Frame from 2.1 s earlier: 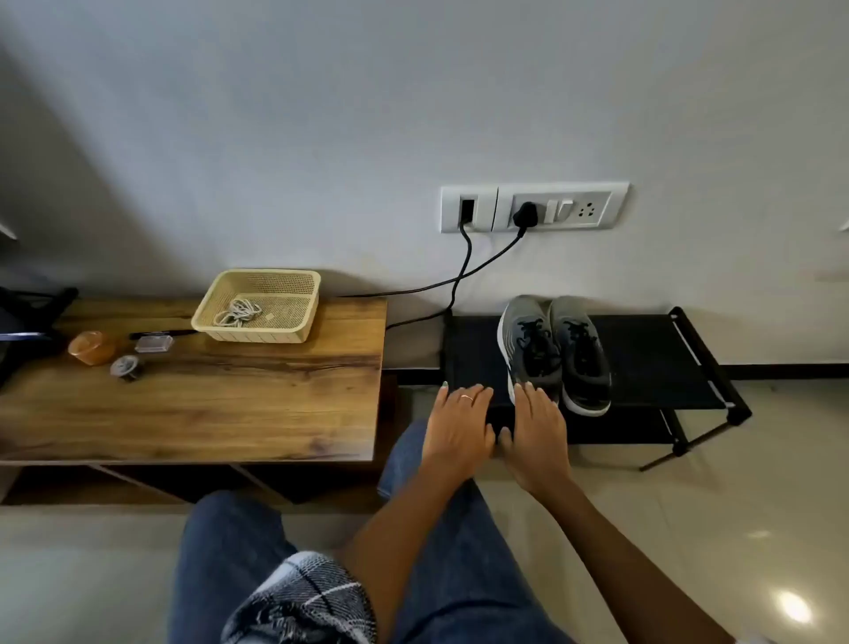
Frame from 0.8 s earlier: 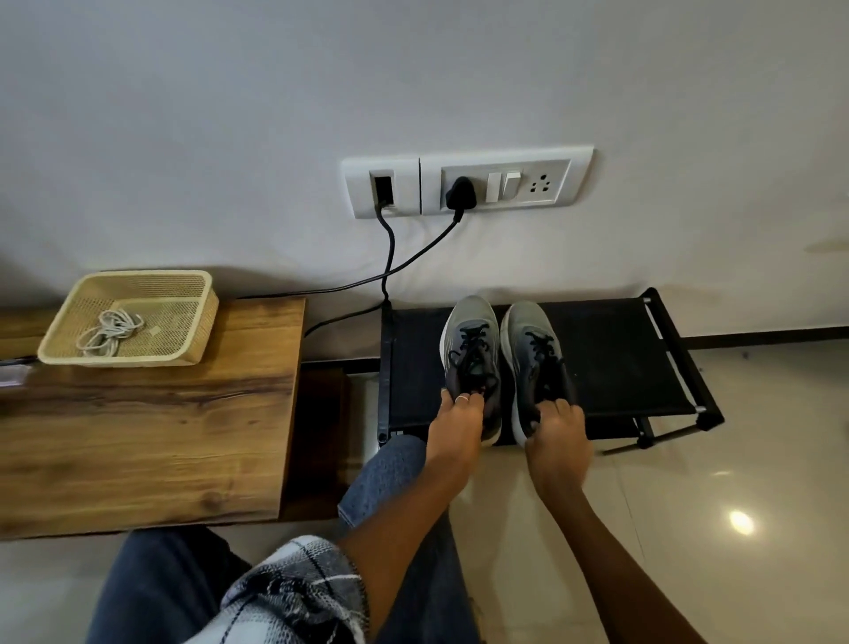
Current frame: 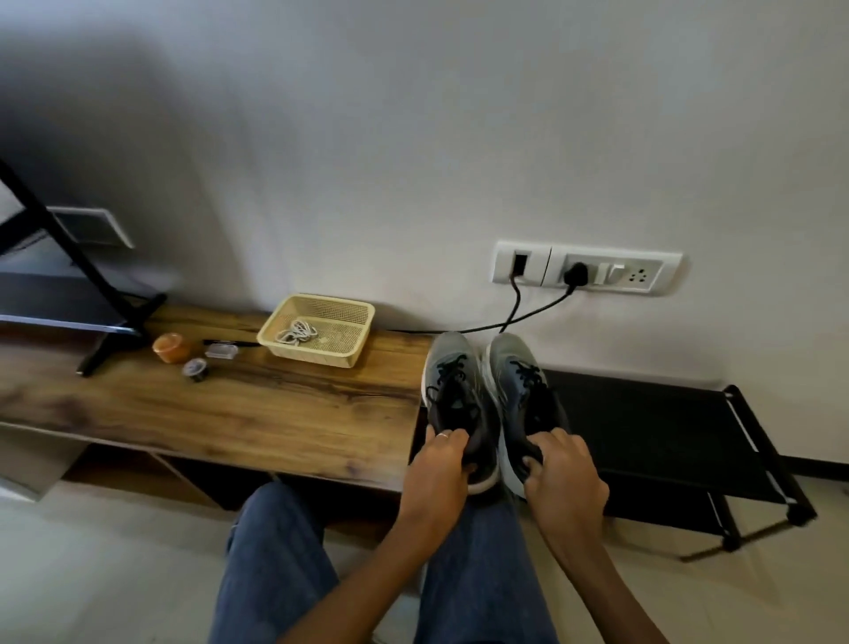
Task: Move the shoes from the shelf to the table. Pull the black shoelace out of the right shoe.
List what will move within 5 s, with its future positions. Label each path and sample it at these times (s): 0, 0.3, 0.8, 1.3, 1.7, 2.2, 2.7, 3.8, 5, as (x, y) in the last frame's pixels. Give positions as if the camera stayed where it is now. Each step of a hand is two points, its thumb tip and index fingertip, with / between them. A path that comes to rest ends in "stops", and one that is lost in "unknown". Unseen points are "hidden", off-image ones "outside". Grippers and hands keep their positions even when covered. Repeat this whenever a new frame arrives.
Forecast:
grey sneaker: (459, 409) (378, 420) (312, 440) (298, 422) stops
grey sneaker: (524, 409) (432, 411) (365, 423) (366, 404) (370, 405) (370, 406) (368, 401) (367, 412) (370, 413)
black shoelace: (531, 390) (435, 392) (360, 408) (357, 389) (360, 391) (363, 396) (360, 388) (351, 394) (345, 386)
left hand: (464, 459)/(468, 450) (375, 476)/(381, 462) (305, 489)/(308, 469) (283, 483)/(291, 465) (333, 483)/(319, 441) (366, 465)/(365, 426) (359, 456)/(370, 428) (362, 413)/(360, 402) (305, 366)/(307, 369)
right hand: (536, 457)/(529, 439) (450, 454)/(441, 438) (372, 469)/(368, 454) (372, 513)/(368, 481) (371, 501)/(371, 481) (373, 466)/(368, 444) (364, 461)/(360, 441) (375, 403)/(381, 403) (434, 345)/(424, 349)

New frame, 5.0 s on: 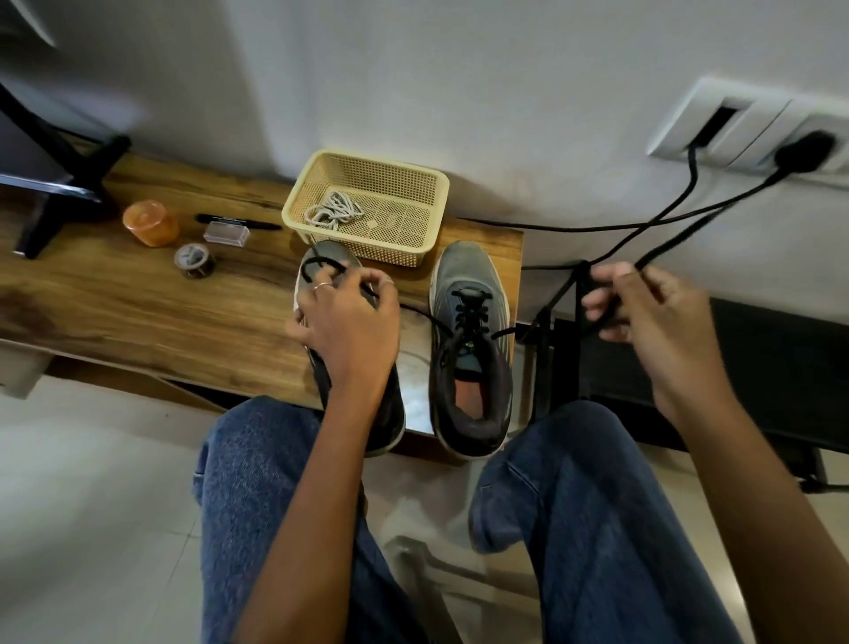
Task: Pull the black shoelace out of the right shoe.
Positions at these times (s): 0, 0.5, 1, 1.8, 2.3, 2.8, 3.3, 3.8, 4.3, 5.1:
left hand: (379, 276)/(378, 279) (476, 329)/(474, 315) (482, 328)/(479, 325) (462, 332)/(458, 324) (454, 332)/(452, 324) (454, 332)/(454, 322) (453, 330)/(450, 325) (451, 327)/(451, 320) stops
right hand: (622, 264)/(594, 266) (490, 341)/(491, 325) (491, 348)/(494, 338) (480, 333)/(485, 337) (511, 325)/(514, 312) (472, 337)/(475, 342) (543, 320)/(543, 316) (466, 336)/(470, 335) (539, 315)/(539, 311) (469, 333)/(470, 334)

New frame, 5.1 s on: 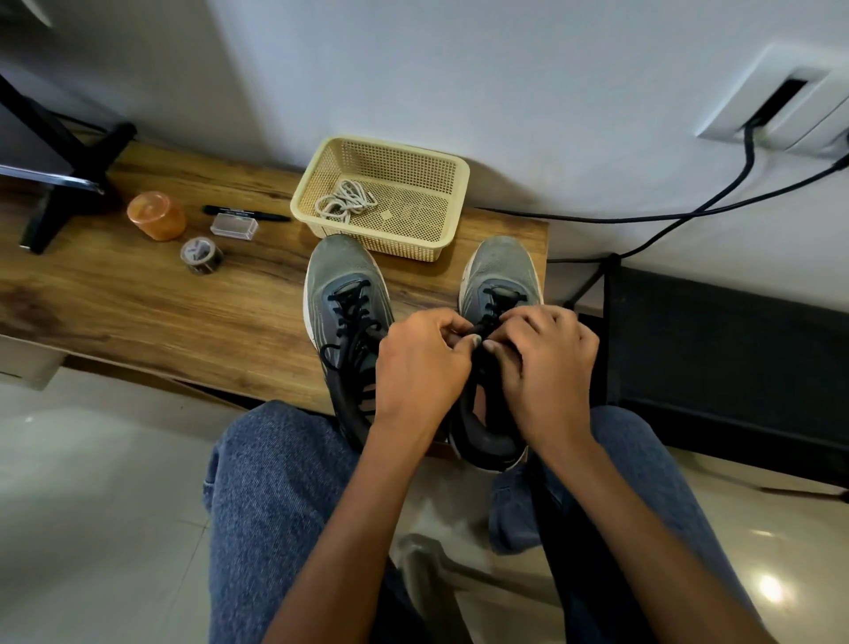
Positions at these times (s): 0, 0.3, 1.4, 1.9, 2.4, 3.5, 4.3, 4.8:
left hand: (475, 331)/(473, 322) (459, 323)/(459, 319) (488, 318)/(490, 318) (502, 334)/(502, 327) (488, 314)/(490, 317) (449, 288)/(448, 291) (487, 316)/(482, 317) (471, 294)/(464, 265)
right hand: (491, 338)/(492, 338) (586, 307)/(578, 305) (506, 349)/(517, 341) (513, 346)/(524, 349) (514, 345)/(523, 347) (515, 346)/(524, 350) (514, 343)/(521, 343) (522, 344)/(529, 346)

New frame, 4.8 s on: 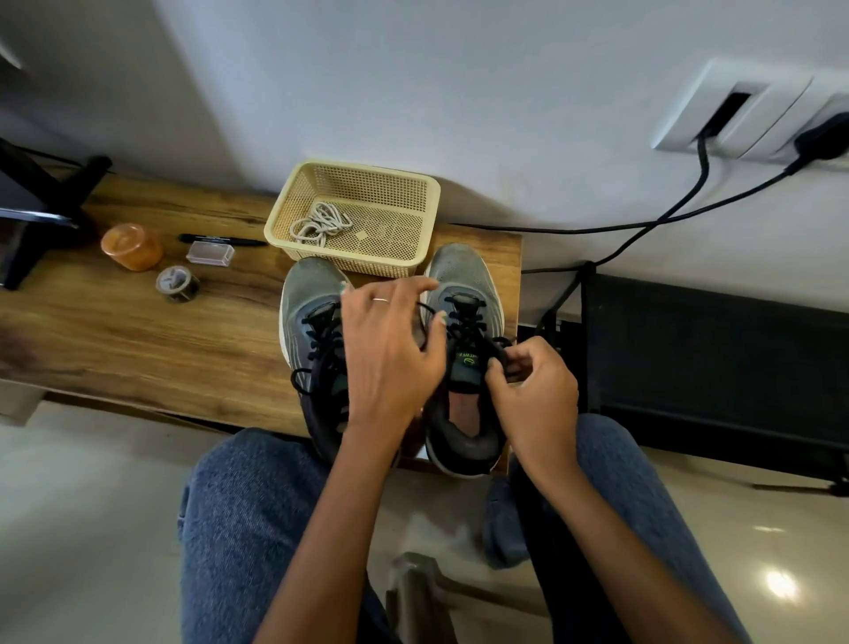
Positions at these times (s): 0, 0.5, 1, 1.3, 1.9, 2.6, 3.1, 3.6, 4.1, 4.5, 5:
left hand: (439, 313)/(431, 284) (465, 340)/(455, 342) (445, 329)/(440, 333) (368, 303)/(365, 313) (468, 345)/(474, 321) (433, 298)/(432, 289) (471, 329)/(467, 333) (392, 282)/(387, 280) (470, 341)/(470, 335) (424, 296)/(426, 291) (472, 341)/(474, 316)

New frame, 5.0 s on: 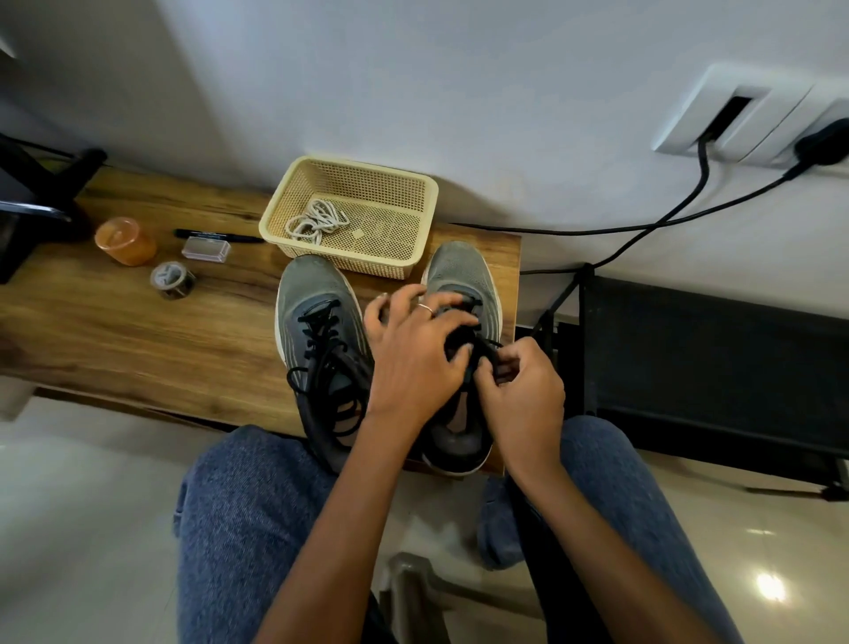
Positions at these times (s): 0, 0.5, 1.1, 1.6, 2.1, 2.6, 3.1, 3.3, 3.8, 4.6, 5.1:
left hand: (469, 341)/(472, 316) (457, 333)/(460, 331) (394, 288)/(389, 283) (467, 337)/(468, 327) (438, 303)/(439, 305) (403, 290)/(389, 277) (448, 335)/(438, 298) (445, 335)/(434, 301) (444, 331)/(431, 301) (439, 333)/(437, 338) (441, 332)/(437, 329)
right hand: (484, 356)/(495, 362) (479, 369)/(485, 347) (485, 369)/(488, 348) (487, 367)/(492, 350) (488, 368)/(493, 351) (490, 367)/(497, 352) (457, 342)/(456, 324) (461, 333)/(465, 337) (523, 324)/(523, 323) (473, 327)/(472, 330) (489, 324)/(490, 298)

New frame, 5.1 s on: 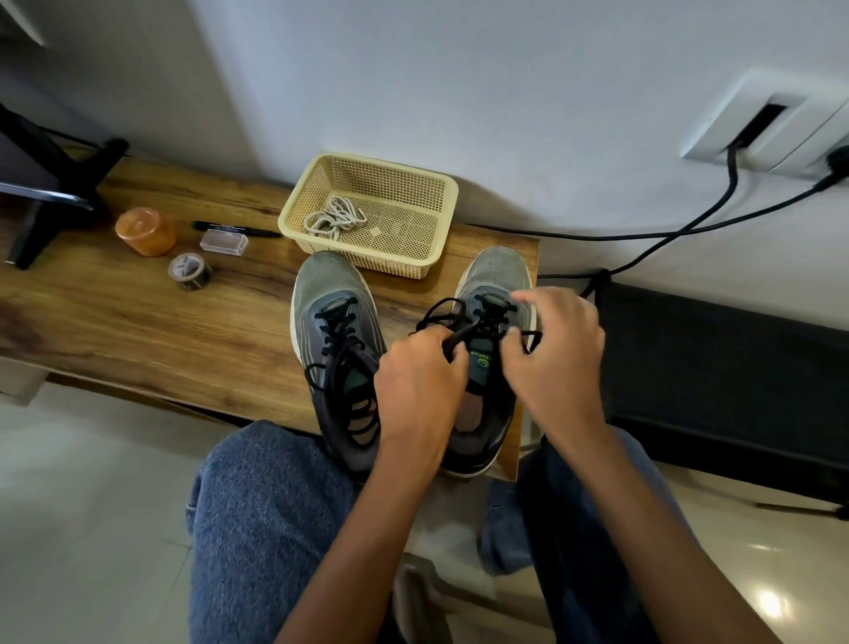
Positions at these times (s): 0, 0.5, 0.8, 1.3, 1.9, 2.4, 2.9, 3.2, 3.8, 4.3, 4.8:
left hand: (461, 334)/(456, 330) (458, 329)/(451, 334) (459, 330)/(454, 341) (463, 333)/(454, 319) (458, 330)/(457, 322) (460, 333)/(457, 333) (464, 333)/(460, 327) (463, 332)/(459, 330) (454, 328)/(449, 331) (474, 327)/(480, 296) (484, 329)/(486, 322)
right hand: (509, 327)/(510, 301) (492, 330)/(495, 332) (553, 327)/(553, 329) (471, 332)/(483, 325) (484, 346)/(496, 354) (503, 354)/(515, 364) (490, 340)/(506, 325) (473, 330)/(477, 329) (578, 322)/(571, 326) (494, 341)/(503, 322) (502, 353)/(507, 334)

